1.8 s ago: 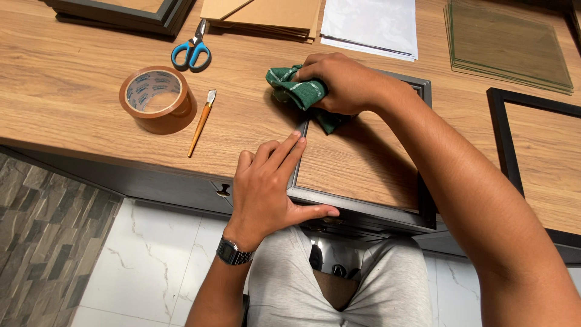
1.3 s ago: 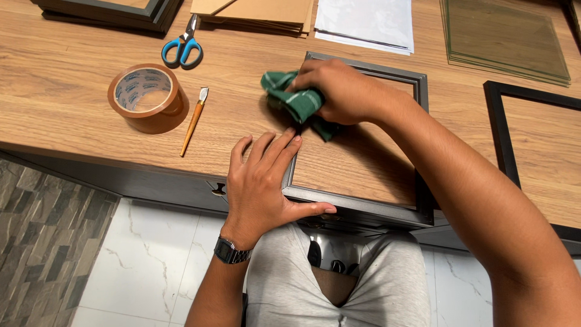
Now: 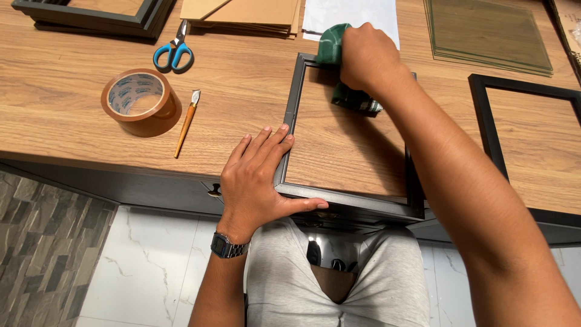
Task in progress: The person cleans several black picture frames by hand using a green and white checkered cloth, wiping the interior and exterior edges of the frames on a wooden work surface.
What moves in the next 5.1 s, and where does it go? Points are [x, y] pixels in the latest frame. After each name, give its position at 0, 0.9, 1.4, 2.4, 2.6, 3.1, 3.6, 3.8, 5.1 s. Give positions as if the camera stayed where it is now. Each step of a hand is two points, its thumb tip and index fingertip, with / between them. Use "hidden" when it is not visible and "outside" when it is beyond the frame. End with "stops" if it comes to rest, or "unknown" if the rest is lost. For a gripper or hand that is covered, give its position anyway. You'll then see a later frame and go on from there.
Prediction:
green and white checkered cloth: [334, 50] [352, 51] [305, 55] [301, 57] [332, 54] [299, 50] [343, 50] [370, 52] [402, 80]
right hand: [353, 66]/[354, 54] [366, 65]/[369, 58] [334, 69]/[323, 60] [322, 70]/[304, 56] [353, 70]/[337, 62] [325, 66]/[318, 59] [347, 65]/[347, 51] [371, 68]/[375, 54] [425, 82]/[399, 78]

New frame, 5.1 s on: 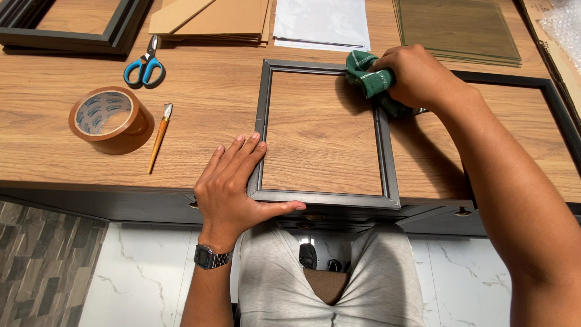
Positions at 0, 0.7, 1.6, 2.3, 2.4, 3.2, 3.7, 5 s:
green and white checkered cloth: [373, 80] [381, 83] [379, 89] [383, 93] [387, 97] [398, 120] [398, 139] [365, 190]
right hand: [396, 80]/[370, 78] [403, 85]/[376, 74] [387, 99]/[378, 91] [392, 102]/[378, 93] [385, 108]/[385, 104] [385, 120]/[393, 115] [387, 129]/[395, 120] [381, 200]/[377, 193]

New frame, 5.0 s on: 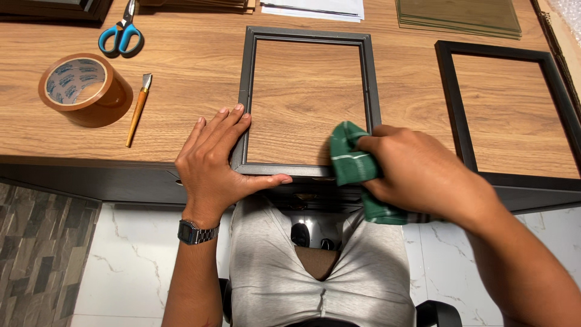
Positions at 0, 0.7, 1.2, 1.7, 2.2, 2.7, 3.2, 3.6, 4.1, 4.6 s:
green and white checkered cloth: [356, 165] [266, 174] [402, 165] [419, 244] [379, 215] [396, 221] [510, 227] outside outside [578, 225]
black picture frame: [308, 100] [309, 102] [310, 103] [312, 106] [307, 104] [314, 107] [438, 90] [510, 103] [496, 114] [496, 110]
left hand: [292, 178]/[249, 118] [258, 152]/[231, 101] [291, 180]/[248, 121] [225, 160]/[214, 146] [234, 164]/[224, 138] [246, 174]/[241, 146] [365, 154]/[355, 120] [467, 169]/[446, 132] [484, 173]/[460, 140] [492, 173]/[462, 138]
right hand: [371, 175]/[368, 168] [306, 184]/[272, 167] [404, 181]/[395, 150] [400, 208]/[400, 206] [377, 176]/[377, 199] [394, 177]/[394, 190] [532, 180]/[529, 201] outside outside outside

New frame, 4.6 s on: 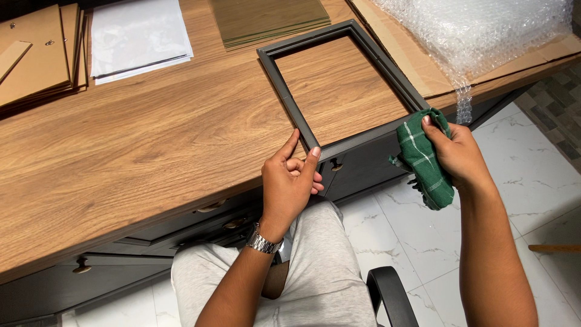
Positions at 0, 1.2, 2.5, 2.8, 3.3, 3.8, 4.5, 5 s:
green and white checkered cloth: [425, 159] [214, 158] [72, 164] [113, 147] [208, 147] [259, 174] [263, 172] [280, 175]
black picture frame: [340, 88] [321, 90] stops
black picture frame: outside outside outside outside [30, 102] [120, 145] [134, 160] [136, 157]
left hand: [319, 151]/[298, 129] outside outside [12, 106]/[4, 107] [159, 155]/[142, 150] [64, 189]/[60, 163] [101, 198]/[91, 180] [151, 229]/[118, 200]
right hand: [423, 119]/[426, 142] [201, 140]/[203, 137] [46, 141]/[52, 124] [80, 113]/[66, 108] [165, 98]/[174, 107] [215, 128]/[229, 143] [222, 145]/[221, 129] [239, 151]/[271, 133]

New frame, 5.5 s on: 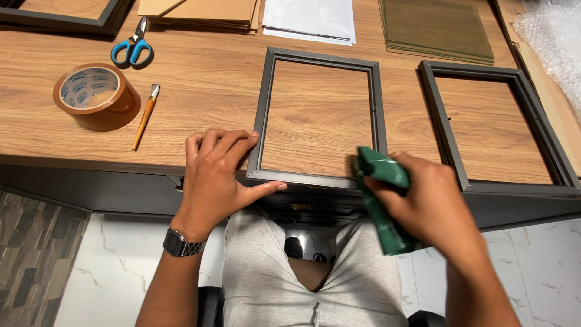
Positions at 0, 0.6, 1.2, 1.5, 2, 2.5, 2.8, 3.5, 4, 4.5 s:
green and white checkered cloth: [384, 193] [355, 193] [294, 182] [257, 183] [401, 195] [389, 131] [395, 151] [394, 106] [391, 108] [381, 74]
left hand: [285, 189]/[258, 139] [290, 190]/[254, 142] [280, 182]/[257, 139] [260, 165]/[259, 140] [290, 184]/[257, 141] [287, 175]/[257, 142] stops
right hand: [370, 186]/[376, 171] [350, 190]/[356, 180] [302, 192]/[294, 174] [279, 195]/[266, 175] [395, 195]/[392, 182] [388, 130]/[392, 127] [391, 144]/[391, 138] [386, 99]/[387, 96] [392, 104]/[383, 102] [382, 67]/[375, 63]

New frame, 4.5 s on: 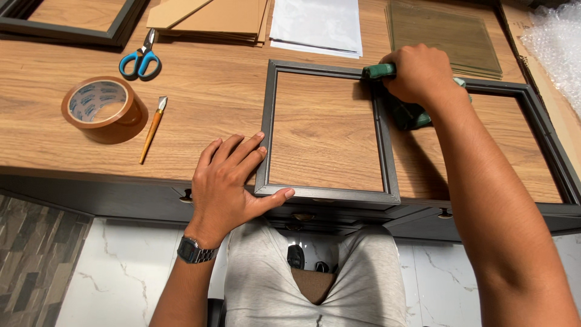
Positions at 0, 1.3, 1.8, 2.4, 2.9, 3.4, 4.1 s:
green and white checkered cloth: [389, 86] [324, 68] [277, 64] [275, 96] [271, 122] [267, 153] [308, 199]
black picture frame: [325, 130] [318, 131] [314, 137] [317, 133] [317, 132] [319, 133] [323, 130]
left hand: [295, 190]/[263, 158] [292, 193]/[261, 160] [291, 192]/[261, 160] [292, 194]/[262, 157] [290, 203]/[260, 153] [292, 203]/[237, 140] [283, 198]/[269, 146]
right hand: [390, 79]/[383, 75] [328, 69]/[311, 65] [287, 66]/[277, 59] [283, 97]/[274, 90] [281, 126]/[277, 121] [280, 156]/[276, 152] [327, 199]/[314, 193]

